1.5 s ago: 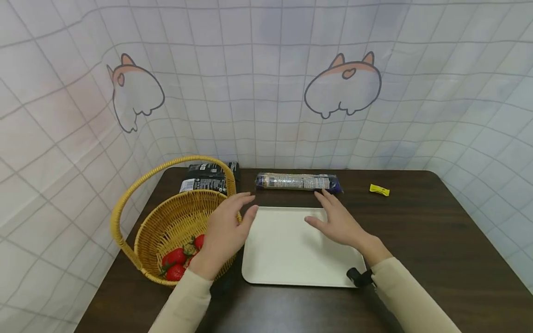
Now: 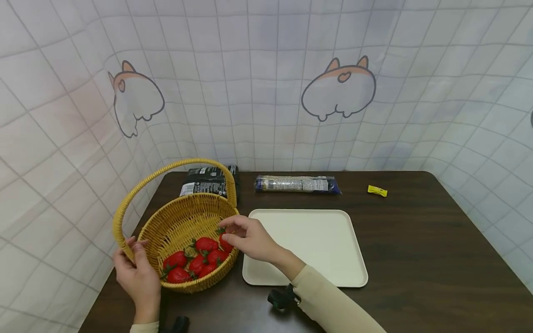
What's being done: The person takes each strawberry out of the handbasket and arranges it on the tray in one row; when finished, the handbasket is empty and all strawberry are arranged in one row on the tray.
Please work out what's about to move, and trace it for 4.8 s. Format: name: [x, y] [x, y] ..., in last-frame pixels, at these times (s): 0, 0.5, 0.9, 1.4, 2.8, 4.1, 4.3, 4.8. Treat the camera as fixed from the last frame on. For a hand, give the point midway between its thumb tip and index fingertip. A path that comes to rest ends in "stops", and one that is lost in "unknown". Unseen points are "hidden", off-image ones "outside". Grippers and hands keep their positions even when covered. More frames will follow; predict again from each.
red strawberry: [206, 244] [206, 244] [203, 247] [199, 245] [201, 229] [277, 215] [282, 215] [272, 223]
right hand: [222, 229] [201, 235] [197, 238] [196, 242] [195, 228] [273, 207] [277, 207] [270, 215]

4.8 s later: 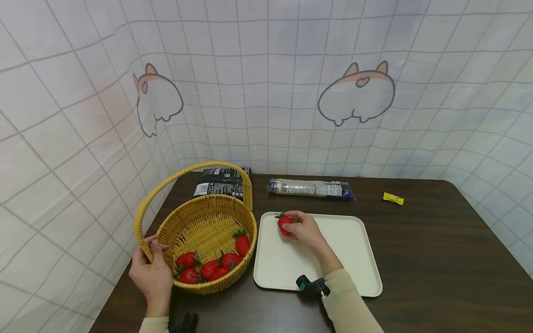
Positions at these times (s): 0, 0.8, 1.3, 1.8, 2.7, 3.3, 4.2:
red strawberry: [285, 226] [279, 233] [273, 235] [268, 236] stops
right hand: [282, 218] [277, 227] [272, 228] [267, 228] [273, 218] [236, 227] [210, 252]

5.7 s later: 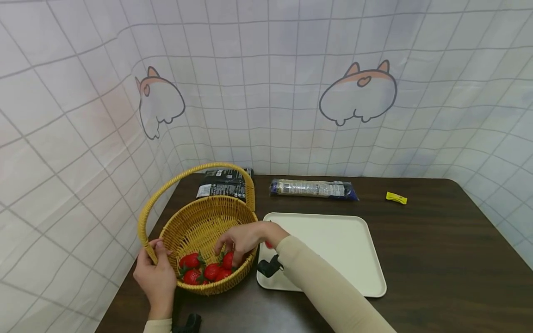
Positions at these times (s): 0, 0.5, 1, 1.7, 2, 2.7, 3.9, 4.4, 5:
red strawberry: [230, 260] [226, 246] [246, 237] [283, 222] [295, 222] [290, 234] [283, 236] stops
right hand: [225, 256] [220, 234] [244, 221] [279, 215] [291, 214] [286, 226] [282, 229] [290, 216] [245, 231]

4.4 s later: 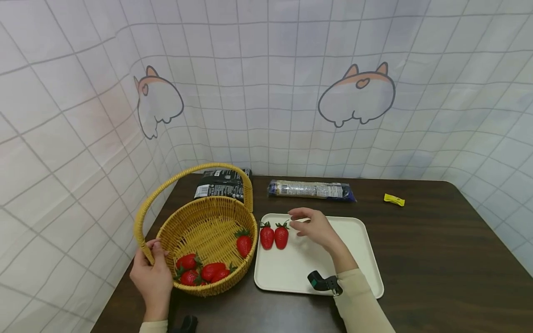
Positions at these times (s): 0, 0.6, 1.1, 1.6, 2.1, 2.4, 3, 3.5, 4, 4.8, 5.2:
red strawberry: [212, 271] [212, 271] [212, 271] [212, 271] [207, 274] [205, 275] [206, 277] [204, 271] [207, 260] [241, 230] [259, 225]
right hand: [288, 217] [243, 232] [212, 249] [207, 261] [209, 265] [207, 269] [207, 272] [204, 267] [204, 253] [235, 221] [255, 215]

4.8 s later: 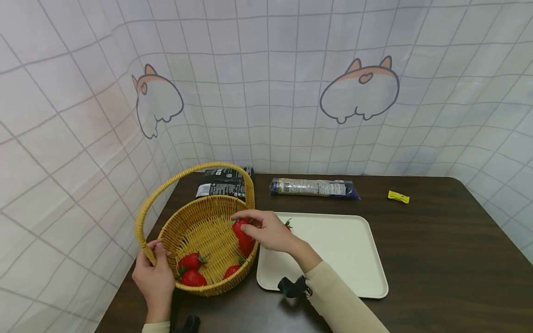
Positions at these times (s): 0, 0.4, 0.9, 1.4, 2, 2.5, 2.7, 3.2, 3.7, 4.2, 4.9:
red strawberry: [242, 229] [261, 225] [284, 220] [302, 221] [307, 228] [306, 234] [304, 235] [299, 236] stops
right hand: [237, 221] [257, 214] [282, 210] [299, 210] [304, 217] [303, 224] [301, 225] [296, 227] [295, 227] [296, 226] [306, 212]

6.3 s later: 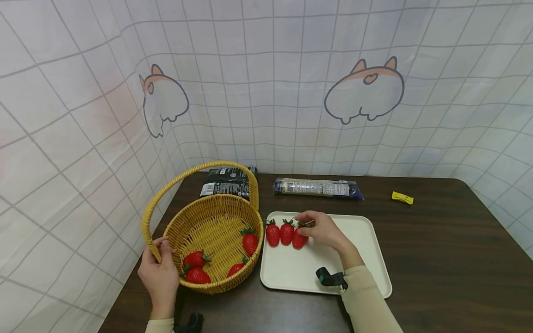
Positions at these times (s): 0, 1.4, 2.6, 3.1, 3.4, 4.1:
red strawberry: [236, 269] [236, 269] [221, 257] [217, 253] [222, 247] [281, 229]
right hand: [295, 223] [216, 244] [220, 255] [216, 247] [221, 238] [276, 223]

